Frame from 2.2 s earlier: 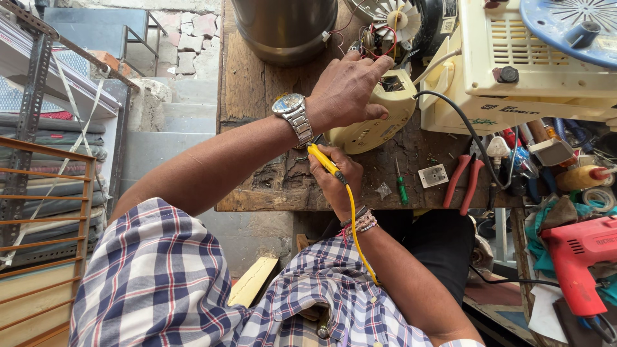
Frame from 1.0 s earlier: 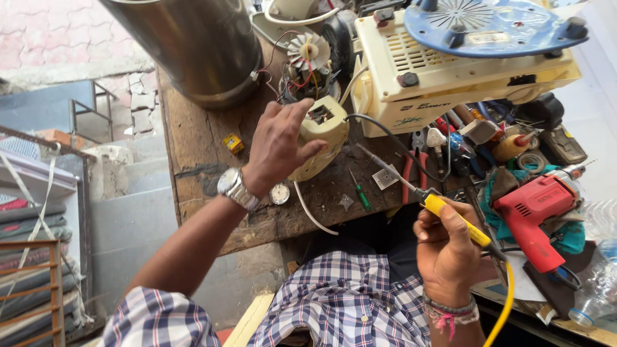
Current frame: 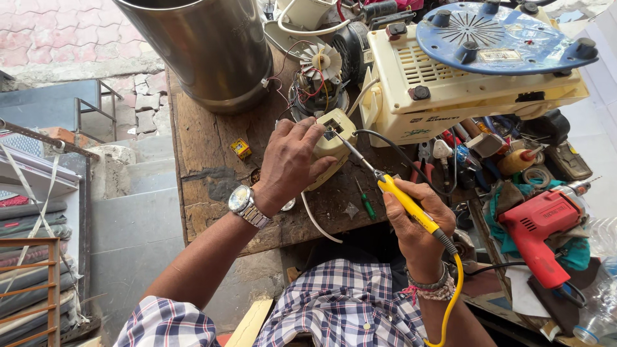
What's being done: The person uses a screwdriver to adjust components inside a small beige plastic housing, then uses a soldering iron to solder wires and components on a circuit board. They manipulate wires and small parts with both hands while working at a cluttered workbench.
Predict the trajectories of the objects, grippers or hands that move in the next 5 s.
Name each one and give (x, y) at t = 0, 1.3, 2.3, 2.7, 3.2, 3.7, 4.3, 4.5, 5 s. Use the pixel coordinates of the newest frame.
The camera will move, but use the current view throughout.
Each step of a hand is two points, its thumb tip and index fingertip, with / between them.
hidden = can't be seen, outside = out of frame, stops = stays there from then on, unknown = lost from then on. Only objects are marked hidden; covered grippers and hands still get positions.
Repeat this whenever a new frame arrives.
yellow soldering iron: (390, 186) (390, 187) (391, 185) (390, 187) (412, 192) (407, 202) (439, 215) (414, 211) (385, 197)
right hand: (387, 195)/(395, 182) (385, 198)/(393, 185) (387, 196)/(396, 182) (387, 198)/(396, 185) (417, 195)/(421, 191) (417, 209)/(413, 194) (435, 225)/(448, 216) (408, 225)/(421, 215) (381, 217)/(378, 212)

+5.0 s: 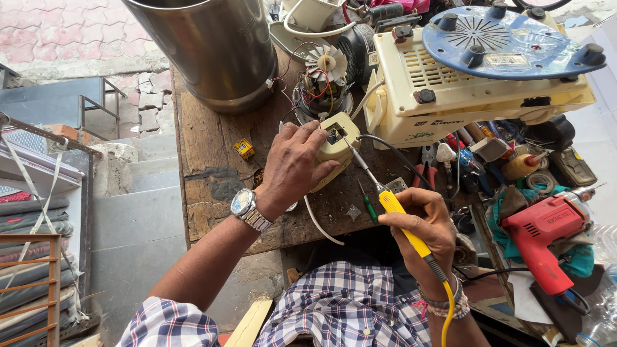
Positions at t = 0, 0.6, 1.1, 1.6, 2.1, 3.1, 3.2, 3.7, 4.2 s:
yellow soldering iron: (389, 201) (384, 201) (381, 205) (378, 203) (377, 205) (473, 241) (484, 250) (453, 282) (297, 214)
left hand: (337, 168)/(325, 131) (338, 168)/(326, 132) (339, 169)/(329, 132) (340, 169)/(329, 132) (341, 169)/(330, 132) (329, 155)/(310, 114) (331, 157)/(309, 112) (344, 162)/(341, 116) (352, 153)/(350, 104)
right hand: (385, 222)/(382, 217) (379, 222)/(374, 219) (378, 228)/(371, 224) (371, 235)/(366, 226) (371, 239)/(366, 228) (451, 252)/(466, 261) (461, 257)/(479, 267) (452, 283)/(469, 280) (293, 218)/(299, 207)

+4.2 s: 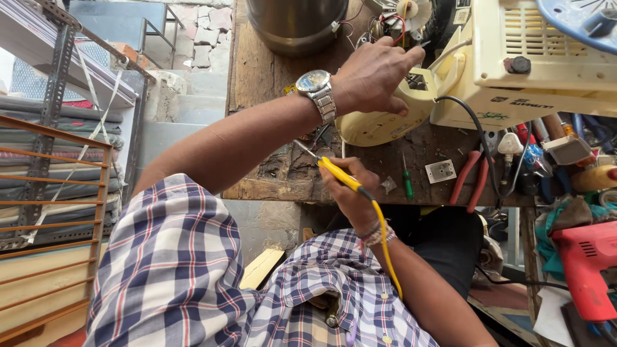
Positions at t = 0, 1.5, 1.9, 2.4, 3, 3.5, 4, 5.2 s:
yellow soldering iron: (329, 166) (324, 157) (425, 195) (483, 192) (453, 153) (451, 152) (445, 154) (446, 157)
left hand: (401, 116)/(414, 60) (399, 119)/(415, 59) (392, 110)/(399, 54) (388, 116)/(388, 79) (388, 120)/(389, 82) stops
right hand: (324, 169)/(331, 160) (318, 158)/(326, 153) (431, 197)/(434, 195) (493, 197)/(492, 196) (454, 157)/(463, 155) (450, 156)/(460, 153) (439, 162)/(455, 154) (441, 165)/(457, 160)

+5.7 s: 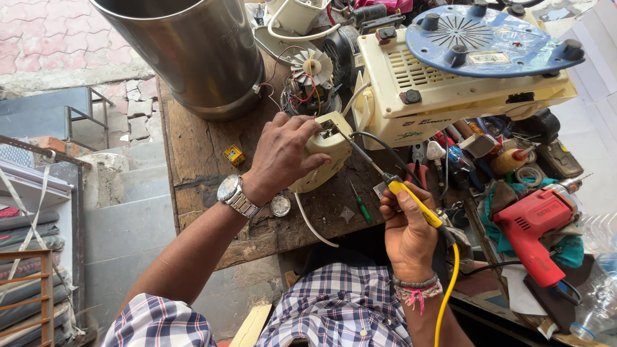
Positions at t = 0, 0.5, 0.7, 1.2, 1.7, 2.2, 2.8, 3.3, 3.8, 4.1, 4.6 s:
yellow soldering iron: (398, 189) (393, 182) (392, 181) (403, 192) (451, 188) (440, 173) (435, 176) (435, 181) stops
small beige plastic housing with circuit board: (322, 151) (323, 151) (323, 151) (322, 152) (331, 168) (338, 183) stops
left hand: (329, 164)/(320, 129) (328, 164)/(318, 131) (329, 164)/(318, 131) (329, 167)/(316, 133) (331, 203)/(325, 168) (331, 216)/(333, 186) stops
right hand: (406, 196)/(407, 185) (393, 195)/(401, 181) (394, 193)/(400, 178) (413, 198)/(409, 193) (465, 183)/(463, 182) (451, 165)/(452, 167) (445, 170)/(445, 168) (442, 180)/(439, 171) stops

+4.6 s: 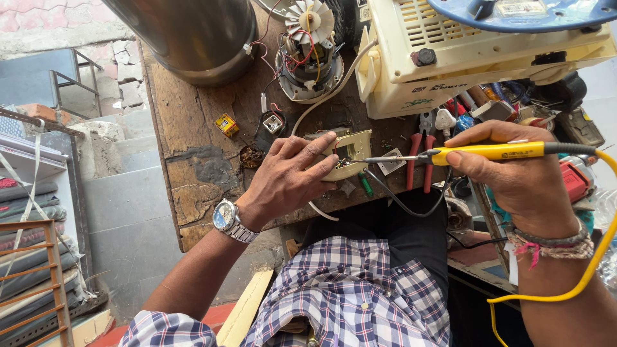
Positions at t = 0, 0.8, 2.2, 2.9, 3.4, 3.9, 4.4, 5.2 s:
yellow soldering iron: (444, 156) (445, 160) (397, 194) (392, 191) (388, 193) (397, 191) stops
small beige plastic housing with circuit board: (340, 156) (338, 155) (326, 127) stops
left hand: (327, 189)/(334, 159) (326, 189)/(332, 156) (329, 164)/(317, 130) (330, 163)/(318, 127) (329, 163)/(318, 126) (330, 162)/(317, 127) stops
right hand: (453, 158)/(450, 144) (454, 161)/(453, 148) (392, 208)/(400, 193) (385, 207)/(393, 193) (381, 210)/(389, 193) (394, 204)/(402, 189) (417, 192)/(400, 189) (411, 191)/(397, 187)

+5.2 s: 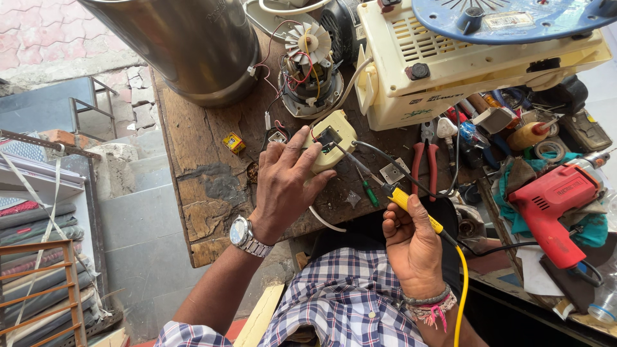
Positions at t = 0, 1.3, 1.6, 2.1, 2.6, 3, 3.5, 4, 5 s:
yellow soldering iron: (401, 199) (502, 241) (514, 255) (507, 256) (497, 248) (397, 220) (266, 177) (257, 177) (260, 178)
small beige plastic housing with circuit board: (329, 142) (350, 164) (343, 172) (347, 170) (344, 174) (350, 167) stops
left hand: (332, 177)/(318, 146) (366, 197)/(358, 159) (371, 212)/(378, 197) (377, 211)/(397, 205) (377, 236)/(379, 216) (229, 180)/(216, 168) (192, 155)/(181, 145) stops
right hand: (417, 200)/(402, 197) (529, 249)/(503, 244) (540, 262)/(511, 256) (530, 263)/(506, 252) (515, 256)/(502, 244) (402, 228)/(407, 218) (265, 187)/(263, 172) (260, 189)/(253, 174) (263, 191)/(256, 175)

